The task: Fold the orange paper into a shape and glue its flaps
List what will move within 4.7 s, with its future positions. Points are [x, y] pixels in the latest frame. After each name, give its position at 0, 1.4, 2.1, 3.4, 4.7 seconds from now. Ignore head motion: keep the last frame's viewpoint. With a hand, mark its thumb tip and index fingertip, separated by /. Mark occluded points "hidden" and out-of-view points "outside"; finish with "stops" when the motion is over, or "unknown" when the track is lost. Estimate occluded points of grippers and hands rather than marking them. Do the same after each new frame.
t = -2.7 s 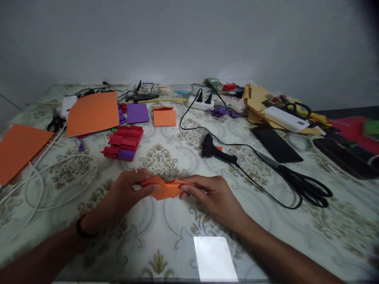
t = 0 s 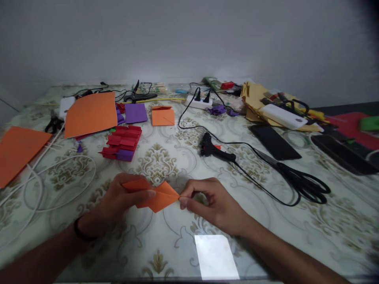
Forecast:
folded orange paper: [155, 196] [165, 203] [152, 183] [157, 197] [164, 189]
right hand: [179, 198]/[184, 208] [173, 202]/[175, 209] [185, 184]/[184, 184] [177, 192]/[178, 197] [181, 182]/[182, 192]

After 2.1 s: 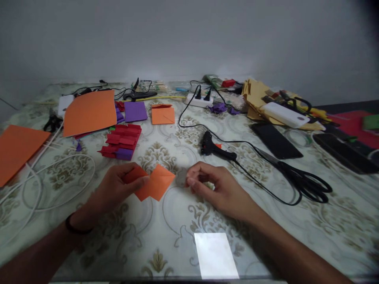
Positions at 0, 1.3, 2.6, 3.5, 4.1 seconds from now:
folded orange paper: [151, 182] [157, 196] [163, 188] [163, 191] [163, 194]
left hand: [148, 177]/[144, 185] [155, 189]/[152, 195] [158, 185]/[153, 188] [153, 198]/[171, 179] [139, 195]/[172, 182]
right hand: [184, 183]/[184, 183] [177, 191]/[177, 196] [180, 181]/[182, 191] [179, 182]/[183, 194] [179, 183]/[183, 197]

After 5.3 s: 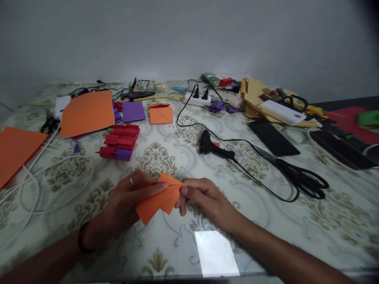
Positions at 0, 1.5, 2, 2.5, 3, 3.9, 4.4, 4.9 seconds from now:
folded orange paper: [159, 197] [160, 200] [158, 200] [158, 201] [162, 175] [164, 168] [170, 174] [168, 174]
right hand: [178, 187]/[179, 207] [176, 196]/[172, 198] [177, 190]/[171, 195] [178, 190]/[173, 195] [183, 175]/[185, 178] [184, 173]/[186, 177] [180, 177]/[183, 172] [181, 179]/[186, 182]

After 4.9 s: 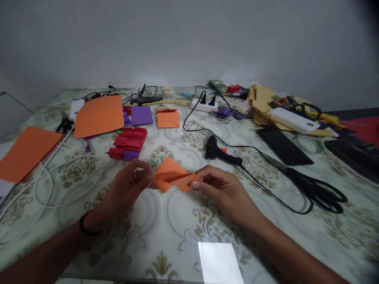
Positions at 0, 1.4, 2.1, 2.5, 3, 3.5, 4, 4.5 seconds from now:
folded orange paper: [175, 176] [169, 199] [168, 201] [167, 198] [170, 202] [173, 213] stops
left hand: [155, 176]/[148, 176] [163, 201]/[184, 195] [155, 199]/[184, 197] [155, 196]/[165, 170] [156, 196]/[171, 193] [164, 207]/[175, 209] [164, 208]/[179, 207] [158, 206]/[179, 207]
right hand: [188, 181]/[193, 185] [184, 194]/[177, 196] [186, 194]/[184, 199] [188, 194]/[186, 199] [178, 199]/[182, 198] [181, 201]/[180, 202] [179, 207]/[179, 209] [184, 211]/[182, 212]

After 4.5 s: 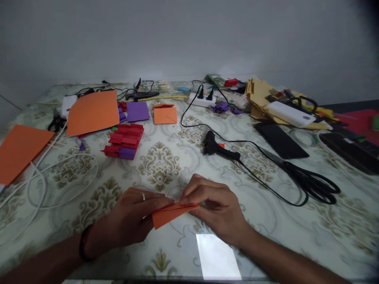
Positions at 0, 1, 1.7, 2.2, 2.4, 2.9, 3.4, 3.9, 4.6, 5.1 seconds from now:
folded orange paper: [170, 213] [170, 222] [165, 191] [169, 180] [170, 188] [170, 191] [185, 174] [186, 177] [175, 187] [169, 188]
left hand: [156, 204]/[177, 205] [161, 207]/[184, 206] [155, 190]/[162, 179] [164, 186]/[164, 183] [165, 196]/[165, 200] [165, 203]/[167, 203] [164, 184]/[158, 201] [170, 190]/[174, 197] [164, 188]/[162, 197] [163, 190]/[164, 199]
right hand: [182, 209]/[180, 210] [191, 218]/[175, 223] [184, 183]/[189, 195] [178, 184]/[185, 191] [174, 190]/[182, 199] [179, 205]/[180, 203] [181, 183]/[187, 192] [178, 190]/[187, 196] [176, 203]/[180, 201] [174, 192]/[176, 197]

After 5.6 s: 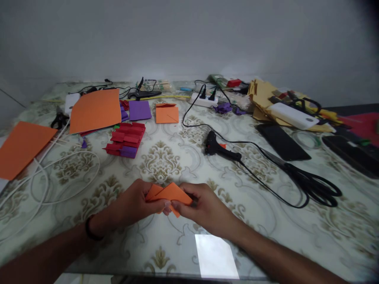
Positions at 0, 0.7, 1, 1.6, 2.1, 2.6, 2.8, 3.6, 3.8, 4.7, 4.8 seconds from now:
folded orange paper: [169, 196] [167, 192] [164, 189] [158, 180] [164, 207] [162, 206] [160, 192] [169, 193] [170, 203] [165, 196] [162, 192]
left hand: [168, 204]/[162, 214] [165, 202]/[161, 211] [164, 198]/[160, 208] [159, 187]/[159, 196] [153, 194]/[171, 193] [152, 194]/[170, 194] [147, 179]/[151, 152] [162, 190]/[163, 195] [165, 201]/[165, 209] [157, 193]/[157, 199] [157, 192]/[157, 198]
right hand: [173, 203]/[177, 209] [180, 204]/[179, 206] [183, 198]/[189, 201] [191, 181]/[194, 183] [187, 203]/[188, 195] [184, 201]/[187, 211] [186, 193]/[190, 202] [183, 194]/[185, 202] [176, 204]/[177, 211] [202, 202]/[200, 204] [201, 198]/[198, 198]

